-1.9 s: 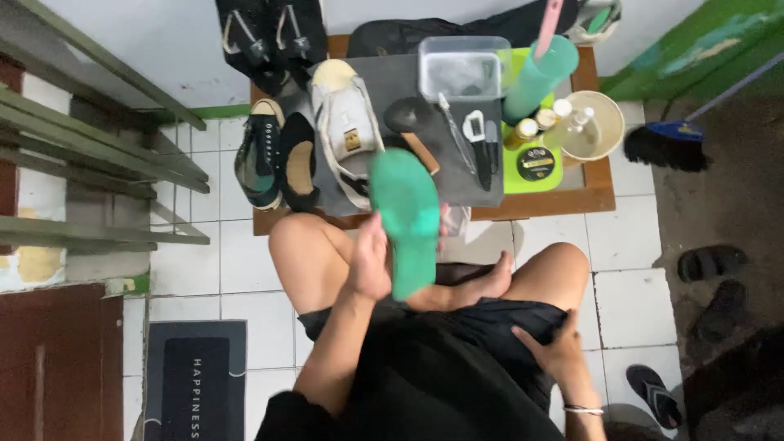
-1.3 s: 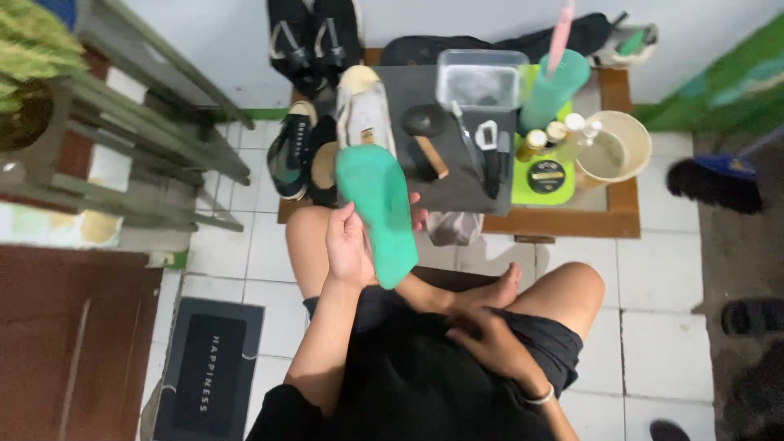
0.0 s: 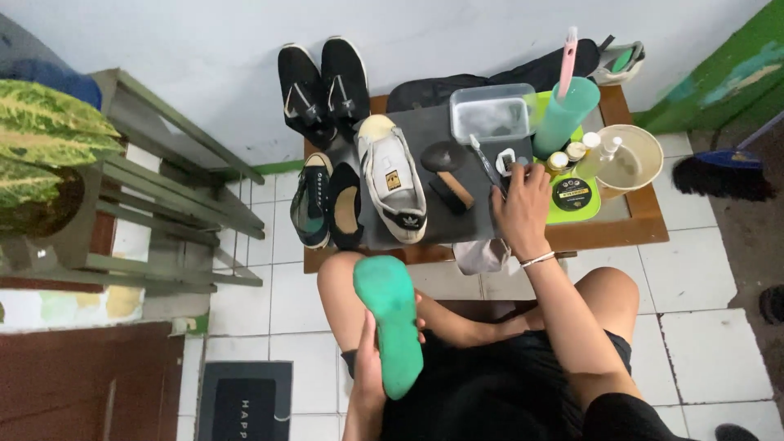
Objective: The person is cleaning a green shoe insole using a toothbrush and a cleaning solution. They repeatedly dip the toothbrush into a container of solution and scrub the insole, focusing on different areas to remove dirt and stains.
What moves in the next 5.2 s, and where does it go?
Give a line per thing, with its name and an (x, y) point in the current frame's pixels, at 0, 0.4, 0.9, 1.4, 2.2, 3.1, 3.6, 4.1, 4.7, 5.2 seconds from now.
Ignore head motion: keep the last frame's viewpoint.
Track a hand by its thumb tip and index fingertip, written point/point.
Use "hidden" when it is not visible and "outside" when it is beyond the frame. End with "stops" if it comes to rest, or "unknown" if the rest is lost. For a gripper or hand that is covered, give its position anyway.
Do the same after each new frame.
green shoe insole: (393, 325) (401, 317) (415, 310) (424, 308) (435, 291) (432, 283) (428, 275) (421, 204) (430, 199) (424, 198)
gray and white toothbrush: (486, 165) (503, 166) (514, 157) (528, 137) (518, 139) (514, 141) (528, 130) (504, 172) (455, 211) (445, 252)
left hand: (366, 309)/(403, 287) (374, 304)/(410, 284) (390, 298)/(422, 277) (399, 296)/(436, 279) (410, 281)/(445, 266) (406, 275)/(441, 257) (406, 268)/(438, 250) (392, 197)/(434, 180) (403, 192)/(450, 180) (394, 192)/(439, 188)
right hand: (497, 189)/(512, 167) (505, 187)/(511, 183) (515, 172)/(523, 162) (525, 153)/(531, 137) (516, 148)/(517, 146) (513, 151)/(516, 148) (523, 143)/(524, 138) (509, 192)/(500, 171) (467, 239)/(457, 223) (462, 276)/(447, 256)

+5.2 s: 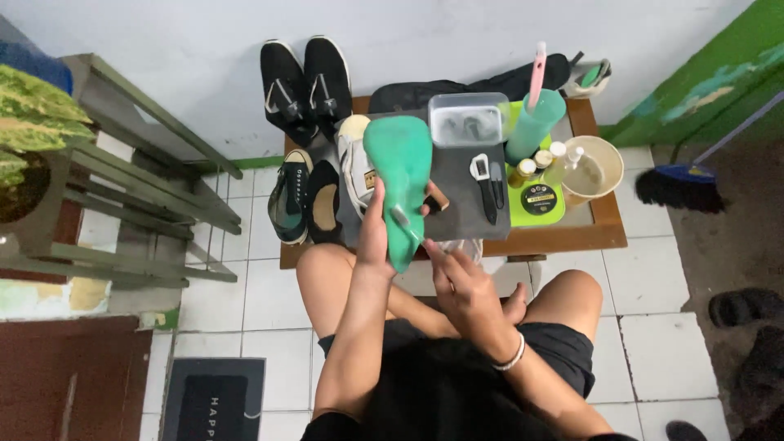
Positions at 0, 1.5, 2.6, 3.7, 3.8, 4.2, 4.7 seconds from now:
green shoe insole: (402, 186) (409, 190) (407, 198) (420, 209) (421, 206) (424, 208) (414, 197)
gray and white toothbrush: (416, 234) (431, 218) (442, 189) (456, 208) (485, 189) (449, 200) (427, 235)
left hand: (372, 178)/(417, 177) (372, 183)/(416, 168) (378, 200)/(396, 186) (394, 192)/(406, 196) (391, 193)/(402, 197) (396, 198)/(411, 207) (387, 190)/(404, 206)
right hand: (435, 263)/(421, 243) (443, 247)/(431, 238) (455, 220)/(444, 203) (470, 237)/(460, 217) (496, 224)/(489, 201) (468, 234)/(454, 216) (442, 259)/(433, 260)

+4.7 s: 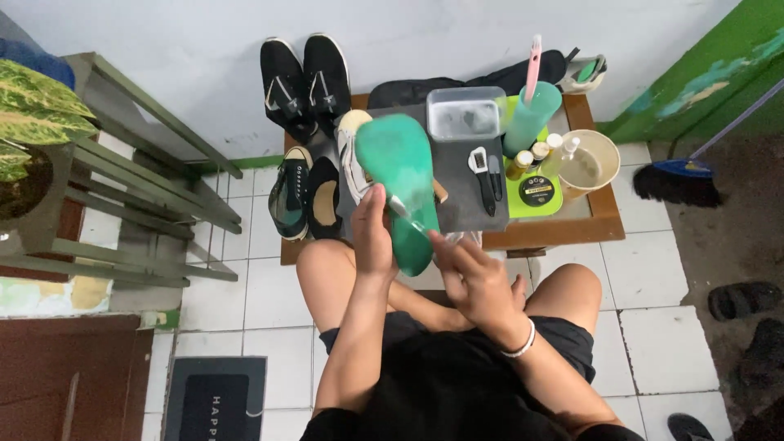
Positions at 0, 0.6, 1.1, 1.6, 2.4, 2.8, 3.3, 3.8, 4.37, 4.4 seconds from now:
green shoe insole: (405, 190) (398, 219) (403, 205) (407, 186) (411, 179) (411, 175) (411, 176) (418, 183) (425, 184) (425, 184)
gray and white toothbrush: (419, 227) (468, 112) (464, 113) (448, 183) (447, 216) (457, 206) (451, 215) (449, 211) (439, 208) (429, 212)
left hand: (378, 184)/(395, 199) (375, 220)/(378, 207) (383, 209)/(379, 192) (389, 195)/(397, 186) (395, 190)/(393, 176) (395, 193)/(393, 178) (399, 192)/(396, 172) (400, 199)/(393, 176) (409, 201)/(416, 186) (409, 201)/(417, 189)
right hand: (435, 250)/(426, 252) (470, 122)/(468, 114) (470, 122)/(467, 115) (470, 210)/(456, 193) (462, 234)/(456, 233) (473, 225)/(468, 225) (462, 238)/(465, 245) (466, 228)/(455, 224) (456, 224)/(446, 219) (449, 229)/(439, 226)

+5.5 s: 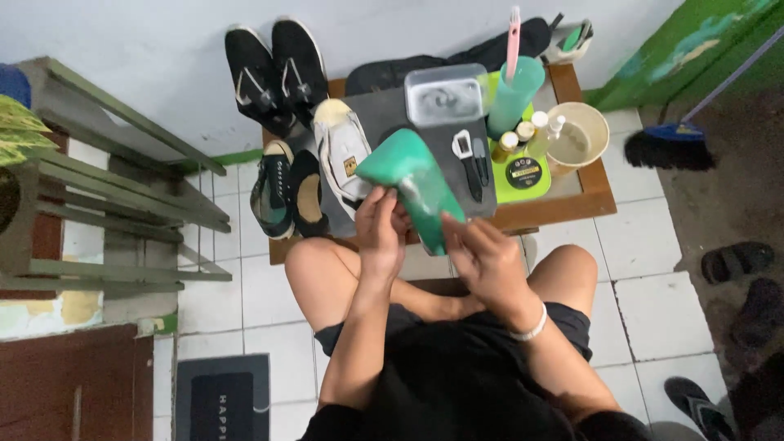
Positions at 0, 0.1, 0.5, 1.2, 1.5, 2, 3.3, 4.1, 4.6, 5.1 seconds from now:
green shoe insole: (416, 186) (410, 179) (407, 180) (406, 190) (415, 192) (401, 190) (410, 193) (429, 199) (420, 197) (404, 185)
gray and white toothbrush: (429, 211) (431, 220) (429, 226) (442, 213) (451, 195) (444, 215) (442, 218) (445, 220) (434, 220) (427, 231)
left hand: (392, 192)/(398, 188) (388, 190)/(391, 192) (394, 190)/(392, 200) (380, 192)/(383, 199) (395, 200)/(399, 210) (381, 191)/(383, 199) (393, 195)/(396, 202) (416, 204)/(421, 222) (396, 198)/(405, 203) (384, 202)/(393, 205)
right hand: (449, 233)/(440, 227) (453, 243)/(444, 235) (452, 249)/(444, 245) (459, 236)/(450, 227) (464, 216)/(461, 209) (456, 238)/(454, 231) (460, 241)/(454, 234) (457, 241)/(450, 232) (445, 240)/(441, 236) (446, 253)/(440, 248)

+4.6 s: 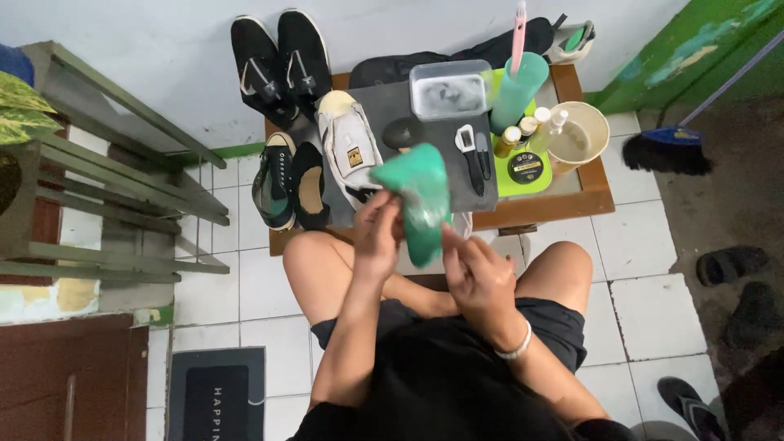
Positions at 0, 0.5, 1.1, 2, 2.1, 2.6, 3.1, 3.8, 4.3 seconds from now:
green shoe insole: (421, 198) (406, 186) (412, 192) (405, 184) (419, 197) (398, 192) (402, 189) (401, 199) (389, 199)
gray and white toothbrush: (435, 220) (428, 232) (427, 215) (440, 219) (445, 203) (436, 219) (442, 219) (449, 211) (454, 116)
left hand: (398, 199)/(407, 204) (386, 202)/(395, 206) (387, 195)/(394, 203) (390, 192)/(391, 210) (398, 200)/(404, 213) (376, 193)/(384, 200) (386, 197)/(390, 206) (380, 198)/(390, 198) (377, 206)/(384, 200)
right hand: (445, 241)/(441, 237) (446, 254)/(440, 249) (442, 240)/(435, 228) (461, 250)/(456, 242) (460, 229)/(451, 215) (453, 242)/(450, 243) (458, 240)/(453, 240) (466, 234)/(460, 227) (462, 133)/(459, 127)

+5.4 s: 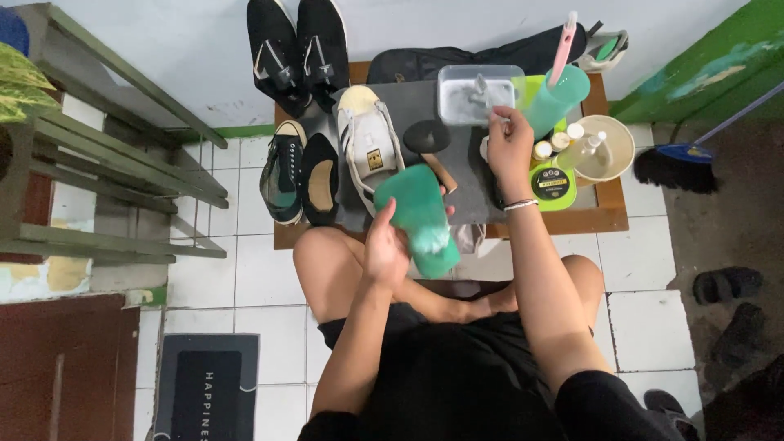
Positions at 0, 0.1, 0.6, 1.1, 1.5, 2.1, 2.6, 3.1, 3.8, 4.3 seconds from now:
green shoe insole: (420, 218) (425, 205) (427, 184) (440, 190) (437, 192) (434, 198) (429, 193) (418, 189) (428, 191) (421, 189)
gray and white toothbrush: (491, 108) (491, 110) (474, 205) (468, 215) (451, 220) (473, 216) (460, 230) (462, 231) (483, 220) (480, 227)
left hand: (398, 186)/(423, 180) (401, 178)/(419, 178) (388, 181)/(399, 179) (409, 175)/(423, 179) (405, 180)/(427, 181) (396, 178)/(430, 171) (391, 182)/(421, 162) (390, 182)/(431, 165) (393, 182)/(434, 166) (392, 180)/(425, 160)
right hand: (499, 118)/(496, 110) (498, 124)/(493, 117) (484, 228)/(485, 207) (481, 233)/(473, 221) (466, 240)/(459, 232) (496, 235)/(486, 221) (480, 252)/(473, 241) (480, 252)/(474, 240) (503, 240)/(498, 229) (503, 247)/(497, 235)

